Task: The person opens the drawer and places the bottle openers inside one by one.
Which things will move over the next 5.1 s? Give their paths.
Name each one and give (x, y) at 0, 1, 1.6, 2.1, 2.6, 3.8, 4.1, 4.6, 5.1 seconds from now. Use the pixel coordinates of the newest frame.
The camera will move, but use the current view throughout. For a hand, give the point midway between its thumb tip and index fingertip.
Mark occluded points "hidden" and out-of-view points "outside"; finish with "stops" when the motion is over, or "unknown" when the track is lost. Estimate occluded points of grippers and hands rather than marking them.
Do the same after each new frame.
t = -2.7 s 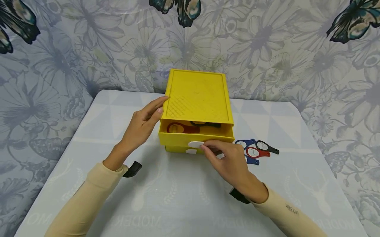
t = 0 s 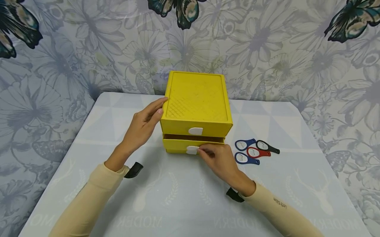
yellow drawer with white handle: (192, 145) (192, 154) (192, 158) stops
right hand: (197, 152) (197, 175) (196, 187) (197, 189) (212, 188) (252, 155) (260, 153) (274, 151) (276, 152)

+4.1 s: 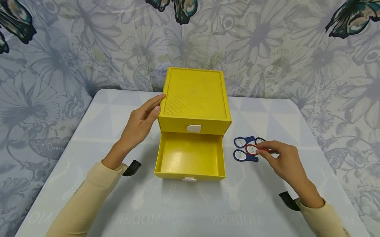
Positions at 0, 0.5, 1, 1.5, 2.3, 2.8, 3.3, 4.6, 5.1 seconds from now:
black bottle opener: (262, 141) (265, 144) (265, 144) (265, 143) (265, 143) (265, 141) (256, 138) (216, 149) (191, 151)
right hand: (259, 150) (273, 149) (275, 149) (272, 148) (271, 148) (271, 144) (264, 142) (225, 151) (199, 152)

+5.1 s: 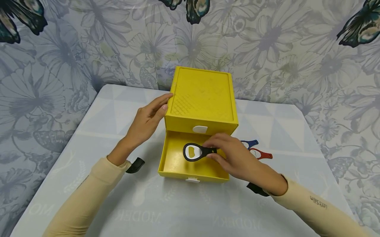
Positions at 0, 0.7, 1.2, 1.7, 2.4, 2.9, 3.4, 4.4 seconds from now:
black bottle opener: (198, 152) (180, 155) stops
right hand: (205, 154) (187, 155) (184, 154) (189, 157) (224, 160) (250, 155) (259, 156) (266, 155)

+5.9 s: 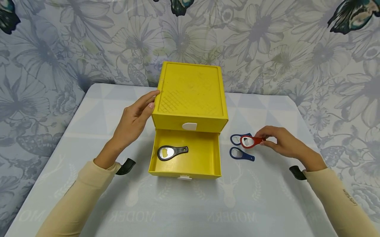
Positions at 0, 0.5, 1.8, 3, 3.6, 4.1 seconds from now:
red bottle opener: (252, 142) (247, 139) (208, 155) (191, 159) (188, 154) (189, 154)
right hand: (259, 142) (255, 140) (217, 153) (199, 156) (195, 154) (196, 159)

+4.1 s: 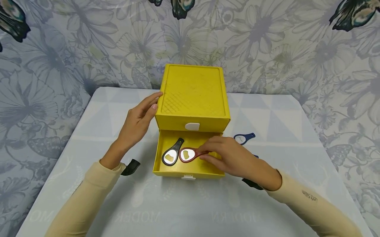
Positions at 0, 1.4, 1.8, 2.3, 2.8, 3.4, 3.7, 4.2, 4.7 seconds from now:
yellow drawer with white handle: (189, 155) (189, 155) (189, 155) (190, 154) (190, 150) (190, 144) (191, 142) (191, 138) (191, 137)
black bottle opener: (172, 152) (172, 152) (172, 152) (172, 152) (174, 145) (174, 137) (174, 135) hidden hidden
red bottle opener: (192, 154) (193, 153) (193, 153) (193, 153) (194, 146) (191, 136) (190, 134) hidden hidden
right hand: (198, 159) (196, 192) (194, 185) (194, 182) (194, 171) (195, 155) (195, 151) (195, 142) (195, 141)

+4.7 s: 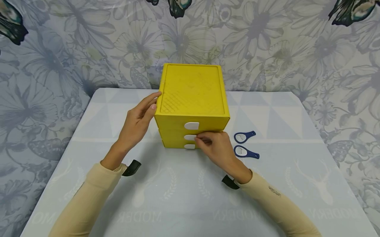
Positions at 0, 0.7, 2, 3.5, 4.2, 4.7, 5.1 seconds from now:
yellow drawer with white handle: (189, 145) (189, 145) (189, 152) (188, 164) (188, 167) stops
right hand: (195, 140) (195, 146) (192, 162) (192, 192) (191, 201) (196, 197) (206, 183)

